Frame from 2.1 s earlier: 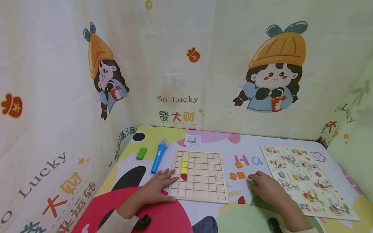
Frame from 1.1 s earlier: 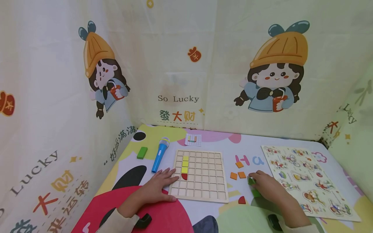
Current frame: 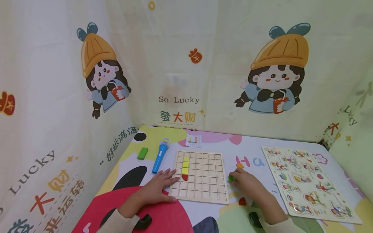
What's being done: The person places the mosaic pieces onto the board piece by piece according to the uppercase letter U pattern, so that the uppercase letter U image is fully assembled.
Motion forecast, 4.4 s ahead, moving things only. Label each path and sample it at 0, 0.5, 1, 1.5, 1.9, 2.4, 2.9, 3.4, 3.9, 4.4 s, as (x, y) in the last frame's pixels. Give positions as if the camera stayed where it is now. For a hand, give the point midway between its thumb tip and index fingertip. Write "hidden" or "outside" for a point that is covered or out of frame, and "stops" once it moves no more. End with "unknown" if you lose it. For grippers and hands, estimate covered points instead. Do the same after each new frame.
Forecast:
green square tile: (231, 178) (221, 177) (212, 178) (204, 178) (198, 177) (194, 177) (192, 177) stops
right hand: (232, 182) (220, 181) (210, 182) (203, 182) (197, 182) (192, 182) (190, 181) (190, 181) (190, 182) (194, 181)

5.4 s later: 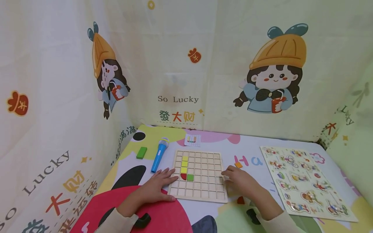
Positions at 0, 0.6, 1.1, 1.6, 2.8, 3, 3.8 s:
green square tile: hidden hidden hidden (254, 192) (247, 188) (243, 186) (222, 182)
right hand: (223, 181) (243, 185) (252, 192) (254, 196) (247, 193) (242, 191) (221, 187)

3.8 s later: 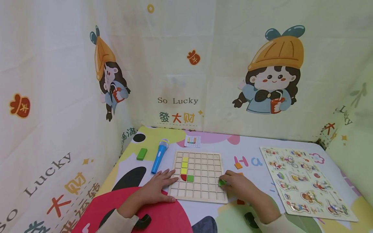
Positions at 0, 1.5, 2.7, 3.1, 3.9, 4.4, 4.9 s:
green square tile: (222, 183) (202, 179) (198, 178) stops
right hand: (221, 187) (200, 183) (196, 182) (196, 181) (210, 184) (224, 188) (236, 196)

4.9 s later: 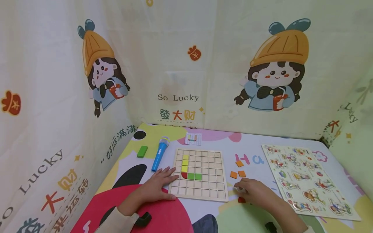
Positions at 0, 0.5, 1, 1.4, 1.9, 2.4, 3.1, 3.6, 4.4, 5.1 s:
red quarter-circle tile: (242, 200) (241, 198) (241, 198) (242, 196) (243, 196) (242, 192) (240, 187) (231, 183) (216, 178) (207, 176)
right hand: (238, 194) (240, 199) (239, 195) (240, 197) (242, 201) (240, 198) (238, 194) (228, 188) (212, 184) (204, 182)

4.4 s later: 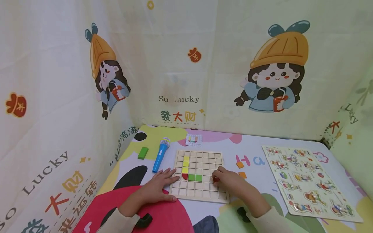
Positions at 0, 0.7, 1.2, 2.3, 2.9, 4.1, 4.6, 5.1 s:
red quarter-circle tile: (216, 179) (208, 177) stops
orange square tile: (234, 175) (234, 175) (234, 175) hidden hidden (234, 175) (227, 171) (218, 172)
right hand: (213, 185) (205, 182) (203, 183) (210, 181) (229, 179) (234, 179) (226, 175) (216, 176)

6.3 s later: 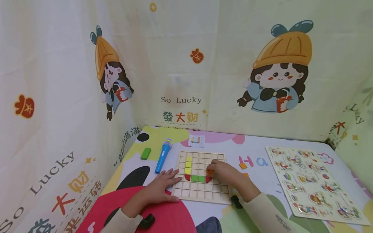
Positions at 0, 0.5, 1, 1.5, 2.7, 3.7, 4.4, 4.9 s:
orange square tile: (246, 175) (246, 175) (246, 175) hidden hidden (245, 175) (240, 173) (229, 170)
right hand: (208, 176) (207, 176) (208, 175) (216, 174) (234, 170) (246, 179) (240, 176) (229, 173)

